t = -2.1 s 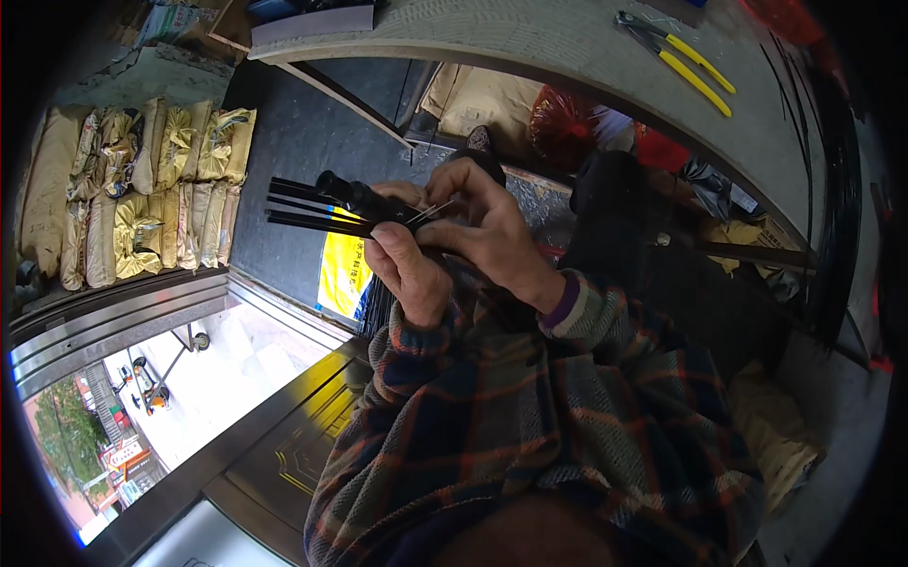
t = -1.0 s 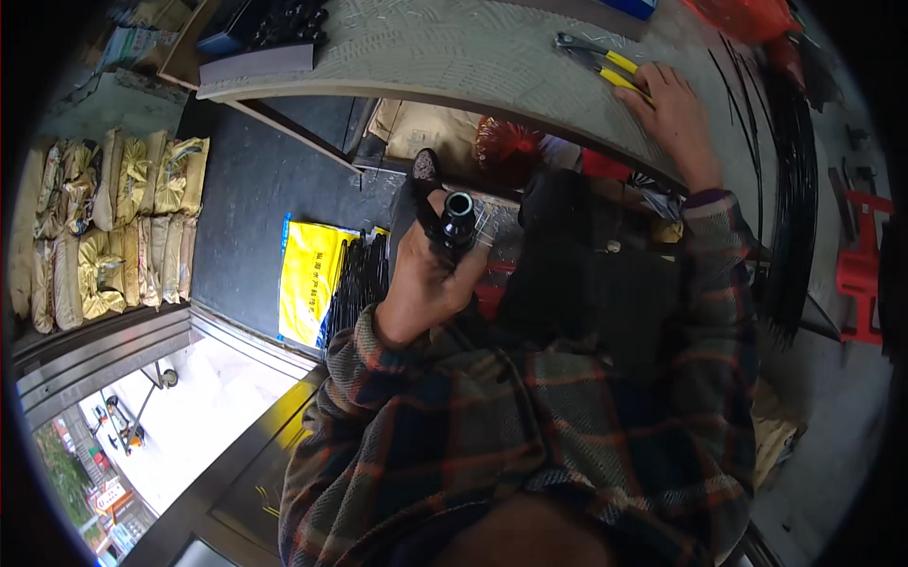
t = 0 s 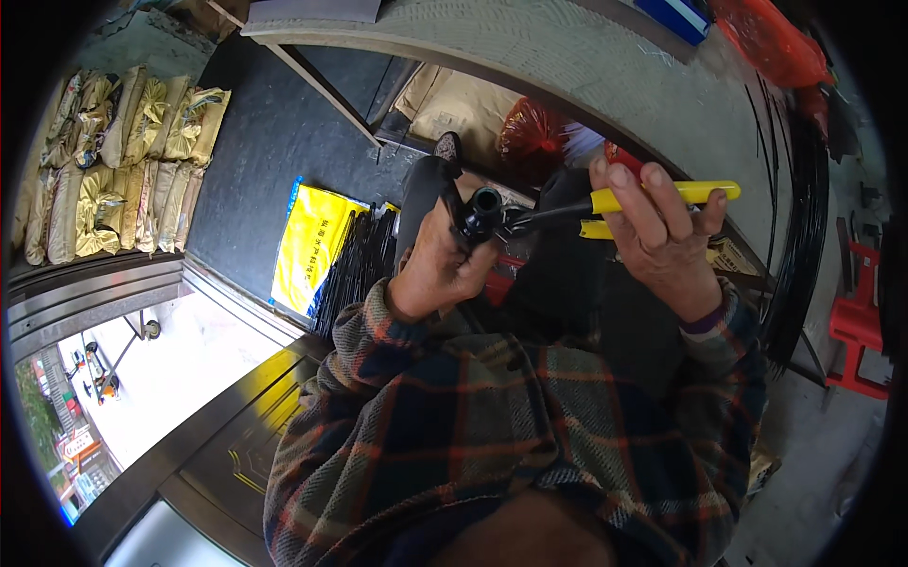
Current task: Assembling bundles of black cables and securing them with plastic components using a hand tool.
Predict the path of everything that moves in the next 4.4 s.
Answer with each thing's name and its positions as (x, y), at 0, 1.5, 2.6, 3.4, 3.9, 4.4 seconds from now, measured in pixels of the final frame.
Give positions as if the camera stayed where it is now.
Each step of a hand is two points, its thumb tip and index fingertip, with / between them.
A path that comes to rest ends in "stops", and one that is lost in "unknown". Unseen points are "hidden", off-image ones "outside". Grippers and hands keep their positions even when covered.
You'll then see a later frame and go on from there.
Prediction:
yellow-handled end-cutting pliers: (603, 211) (585, 282) (526, 181) (466, 151) (526, 200) (537, 267)
bundle of thin black ribs: (474, 224) (478, 272) (405, 241) (390, 236) (391, 226) (409, 244)
left hand: (486, 234)/(487, 215) (519, 319)/(543, 259) (472, 250)/(442, 166) (448, 232)/(419, 154) (447, 224)/(427, 151) (471, 280)/(479, 222)
right hand: (612, 190)/(590, 168) (597, 321)/(589, 258) (488, 255)/(489, 218) (469, 212)/(468, 199) (539, 187)/(524, 158) (575, 315)/(545, 259)

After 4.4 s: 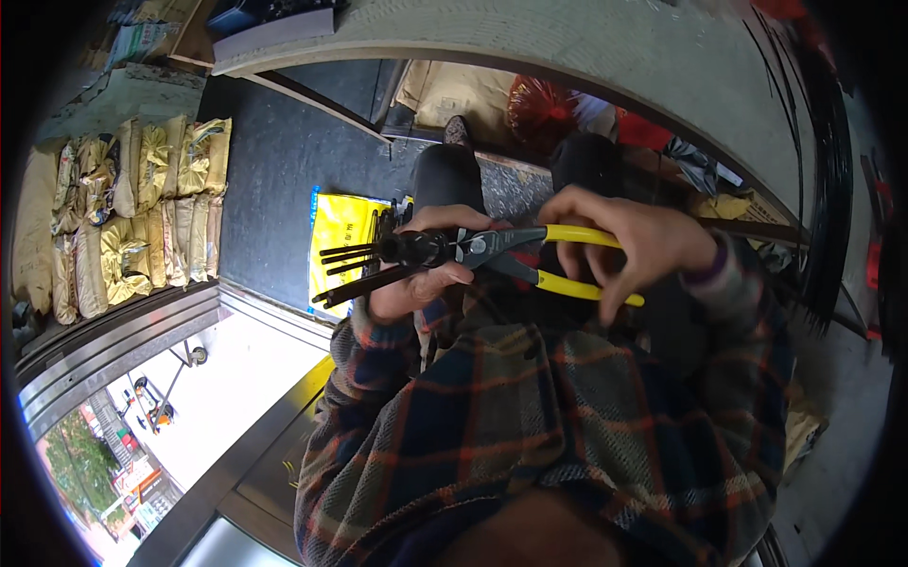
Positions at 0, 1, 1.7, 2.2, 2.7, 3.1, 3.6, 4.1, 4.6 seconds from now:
yellow-handled end-cutting pliers: (545, 257) (514, 215) (473, 228) (495, 185) (496, 196) outside outside (489, 42) (528, 141)
bundle of thin black ribs: (404, 255) (391, 218) (364, 169) (367, 199) (362, 189) (416, 170) (422, 159) (391, 162) (421, 245)
left hand: (470, 285)/(478, 217) (385, 245)/(436, 176) (350, 180)/(434, 163) (348, 210)/(408, 178) (343, 195)/(419, 165) (391, 159)/(438, 147) (422, 153)/(459, 147) (365, 164)/(446, 141) (420, 252)/(440, 197)
right hand: (591, 304)/(555, 246) (545, 227)/(530, 201) (485, 267)/(488, 255) (528, 216)/(496, 170) (505, 217)/(495, 174) outside outside (455, 125)/(458, 129) (466, 233)/(463, 219)

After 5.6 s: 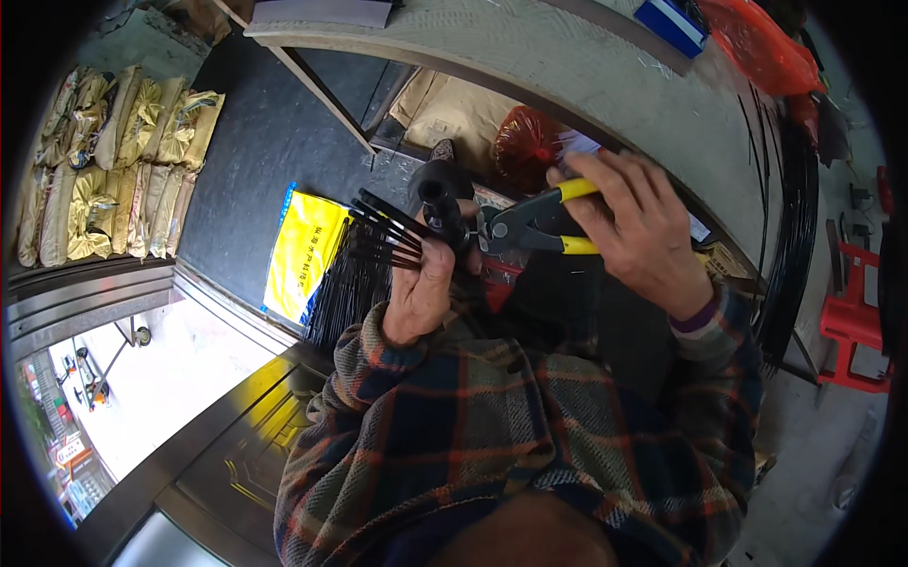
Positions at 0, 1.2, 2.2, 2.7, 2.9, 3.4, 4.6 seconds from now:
yellow-handled end-cutting pliers: (560, 218) (567, 251) (637, 86) stops
bundle of thin black ribs: (436, 238) (422, 247) (415, 188) (488, 199) (515, 204) (556, 185) (445, 153)
left hand: (436, 244)/(474, 205) (410, 257)/(476, 239) (286, 163)/(333, 116) (474, 213)/(465, 156) (523, 199)/(519, 164) (561, 207)/(539, 168) (470, 159)/(476, 151)
right hand: (590, 208)/(578, 186) (596, 280)/(583, 267) (549, 269)/(522, 206) (462, 226)/(461, 225) (477, 246)/(473, 235) (569, 190)/(553, 160) (395, 9)/(410, 3)

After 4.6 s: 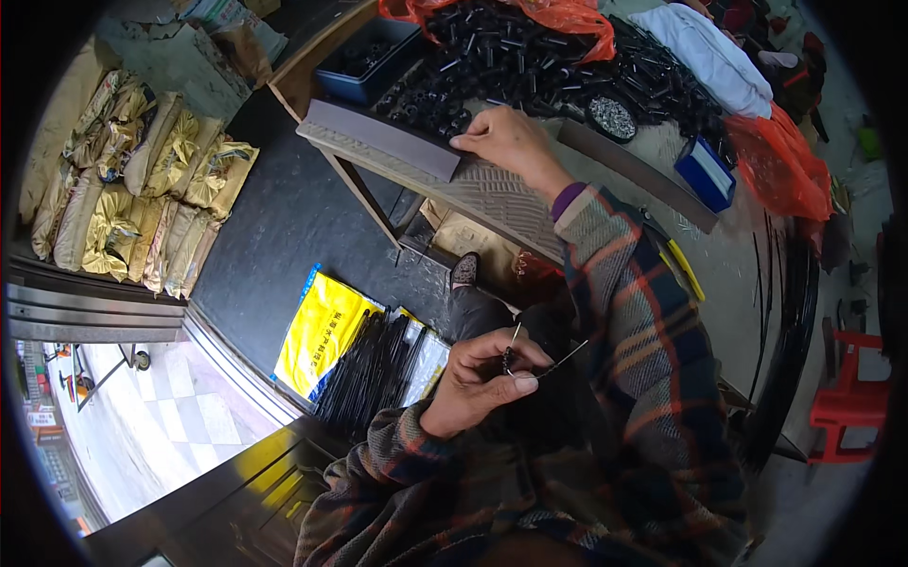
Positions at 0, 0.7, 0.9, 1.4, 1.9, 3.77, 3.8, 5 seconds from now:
bundle of thin black ribs: (514, 369) (623, 354) (636, 364) (637, 364) (616, 353) (495, 433) (494, 430) (482, 435)
round black plastic hub cap: (465, 135) (650, 339) (666, 347) (669, 352) (640, 344) (500, 422) (499, 420) (483, 434)
left hand: (536, 385)/(537, 365) (639, 364)/(637, 337) (652, 373)/(653, 348) (652, 372)/(654, 345) (613, 368)/(616, 332) (495, 445)/(501, 408) (492, 441)/(498, 406) (502, 445)/(488, 409)
right hand: (460, 144)/(474, 137) (667, 353)/(671, 330) (676, 358)/(679, 338) (677, 359)/(683, 338) (642, 355)/(657, 344) (512, 451)/(516, 415) (508, 449)/(514, 410) (504, 420)/(503, 411)

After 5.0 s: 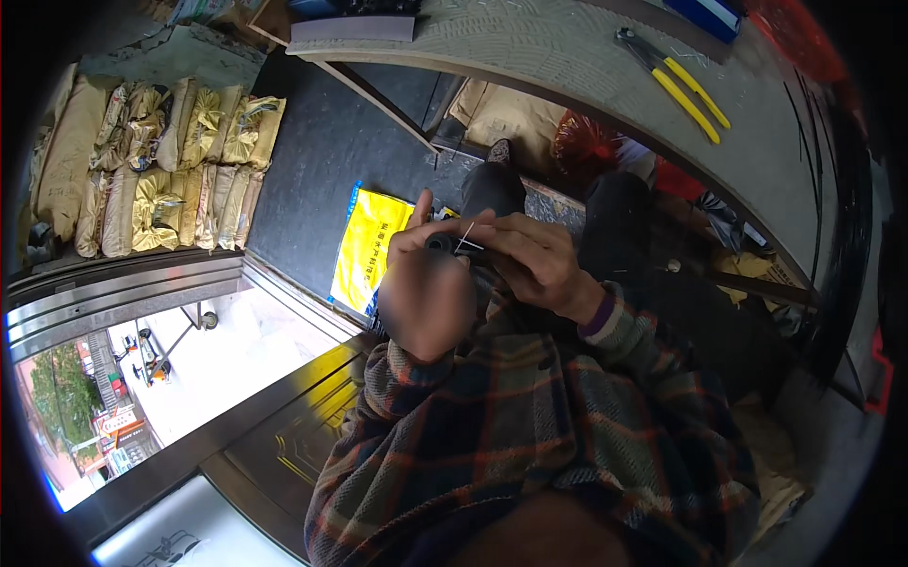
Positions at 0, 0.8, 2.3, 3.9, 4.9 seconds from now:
yellow-handled end-cutting pliers: (674, 79) (667, 64) (602, 295) (605, 232) outside
bundle of thin black ribs: (448, 255) (487, 222) (509, 281) (515, 248) (493, 205)
round black plastic hub cap: (440, 245) (482, 211) (502, 276) (509, 242) (491, 197)
left hand: (461, 256)/(446, 218) (462, 224)/(518, 212) (540, 332)/(550, 260) (560, 278)/(545, 210) (485, 196)/(521, 187)
right hand: (488, 250)/(471, 225) (666, 80)/(689, 76) (651, 360)/(616, 304) (646, 236)/(623, 210) outside

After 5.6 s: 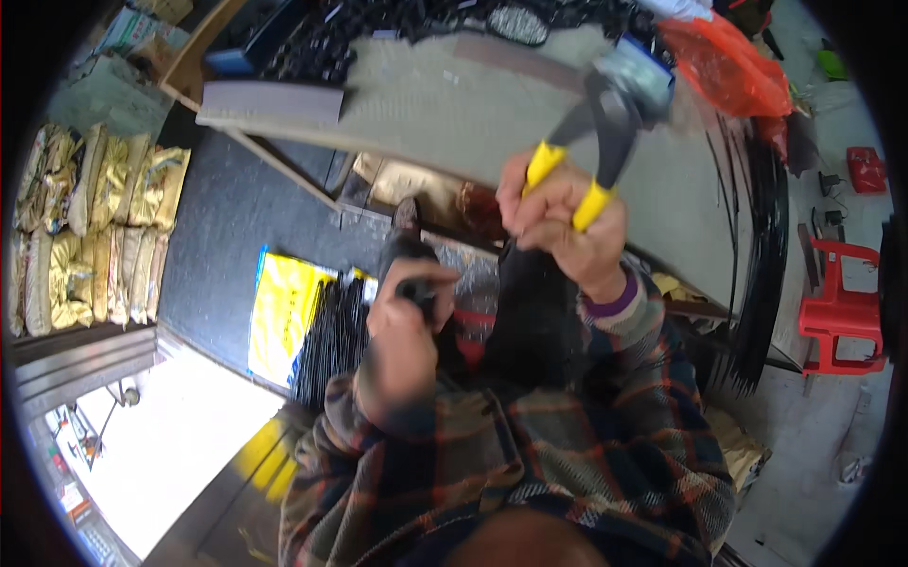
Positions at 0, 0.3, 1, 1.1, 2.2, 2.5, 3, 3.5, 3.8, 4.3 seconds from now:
yellow-handled end-cutting pliers: (579, 170) (566, 335) (550, 382) (518, 365) (522, 332) (506, 326) (556, 353) (620, 152) (633, 153) (633, 153)
bundle of thin black ribs: (420, 301) (460, 306) (450, 303) (431, 290) (425, 311) (423, 301) (442, 311) (234, 358) (347, 329) (347, 329)
round black plastic hub cap: (414, 292) (457, 361) (442, 394) (416, 373) (411, 376) (409, 357) (448, 362) (120, 538) hidden hidden
left hand: (388, 302)/(447, 273) (439, 381)/(478, 334) (440, 430)/(460, 358) (417, 406)/(436, 340) (414, 410)/(435, 327) (406, 380)/(443, 317) (436, 388)/(474, 329) outside/(139, 536) (306, 271)/(303, 243) (351, 259)/(342, 240)
right hand: (516, 230)/(522, 215) (478, 366)/(484, 340) (454, 394)/(465, 386) (441, 383)/(447, 372) (575, 305)/(555, 290) (548, 323)/(524, 309) (584, 364)/(570, 357) (618, 165)/(622, 136) (693, 204)/(704, 173) (735, 235)/(766, 235)

